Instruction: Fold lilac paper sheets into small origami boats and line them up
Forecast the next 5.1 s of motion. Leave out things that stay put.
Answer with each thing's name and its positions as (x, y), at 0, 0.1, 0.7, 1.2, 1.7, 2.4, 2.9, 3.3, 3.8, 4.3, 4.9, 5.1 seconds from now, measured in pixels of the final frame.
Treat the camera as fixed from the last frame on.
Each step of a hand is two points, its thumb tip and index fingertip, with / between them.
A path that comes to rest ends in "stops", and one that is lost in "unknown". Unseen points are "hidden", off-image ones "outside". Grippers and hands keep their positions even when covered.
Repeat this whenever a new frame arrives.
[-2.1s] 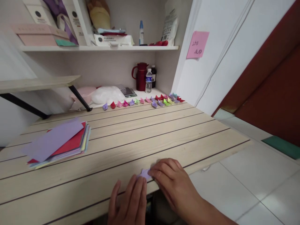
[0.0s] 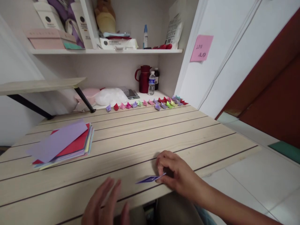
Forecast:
lilac origami boat: (150, 179) (150, 165) (140, 128) (140, 129) (140, 130) (141, 132) (140, 134) (141, 134) (141, 135) (143, 135) stops
right hand: (158, 178)/(162, 176) (156, 166)/(161, 165) (144, 129)/(145, 127) (145, 131)/(141, 124) (145, 129)/(144, 123) (146, 132)/(143, 131) (144, 132)/(142, 133) (147, 132)/(146, 133) (145, 133)/(145, 135) (145, 132)/(145, 135) stops

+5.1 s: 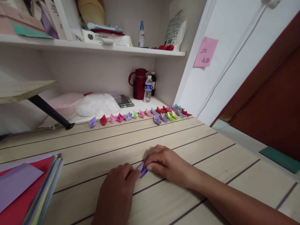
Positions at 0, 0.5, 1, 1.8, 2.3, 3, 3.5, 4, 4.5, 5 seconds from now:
lilac origami boat: (142, 169) (144, 171) (144, 171) (147, 173) (147, 174) (145, 167) (150, 172) (149, 174) (145, 166) (147, 169)
left hand: (129, 178)/(137, 178) (134, 180)/(144, 177) (136, 181)/(148, 176) (134, 176)/(141, 178) (133, 177)/(141, 178) (135, 175)/(137, 178) (134, 181)/(141, 186) (135, 184)/(143, 186) (136, 177)/(139, 181) (132, 180)/(140, 184)
right hand: (145, 166)/(145, 171) (146, 165)/(151, 175) (151, 171)/(147, 172) (150, 170)/(147, 171) (150, 170)/(149, 173) (160, 174)/(151, 155) (153, 158)/(149, 154) (151, 164)/(153, 171) (158, 166)/(151, 154) (155, 170)/(149, 160)

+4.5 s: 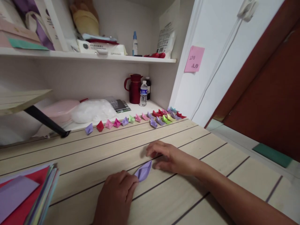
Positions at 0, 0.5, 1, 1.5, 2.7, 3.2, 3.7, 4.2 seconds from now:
lilac origami boat: (143, 171) (146, 174) (144, 177) (146, 172) (139, 174) (140, 170) stops
left hand: (135, 182)/(138, 186) (131, 187)/(138, 189) (134, 186)/(140, 188) (135, 184)/(138, 187) (127, 182)/(132, 168) (129, 179)/(133, 170) (131, 188)/(135, 172) (135, 187)/(139, 177)
right hand: (156, 170)/(148, 159) (153, 175)/(146, 165) (146, 176)/(146, 178) (151, 182)/(142, 164) (150, 175)/(150, 175) (150, 178)/(148, 171) (151, 170)/(147, 165) (149, 184)/(147, 180)

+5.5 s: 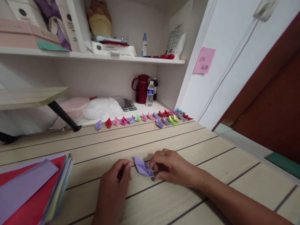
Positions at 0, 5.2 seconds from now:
lilac origami boat: (143, 167) (151, 126)
right hand: (152, 182)/(152, 172) (151, 140)/(148, 142)

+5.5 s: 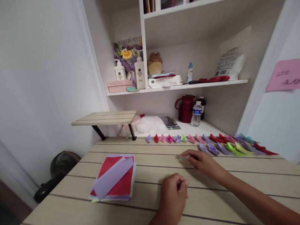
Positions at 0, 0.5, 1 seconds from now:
lilac paper sheet: (113, 177) (116, 173) outside
right hand: (187, 157)/(181, 157) (132, 163)/(129, 163) outside

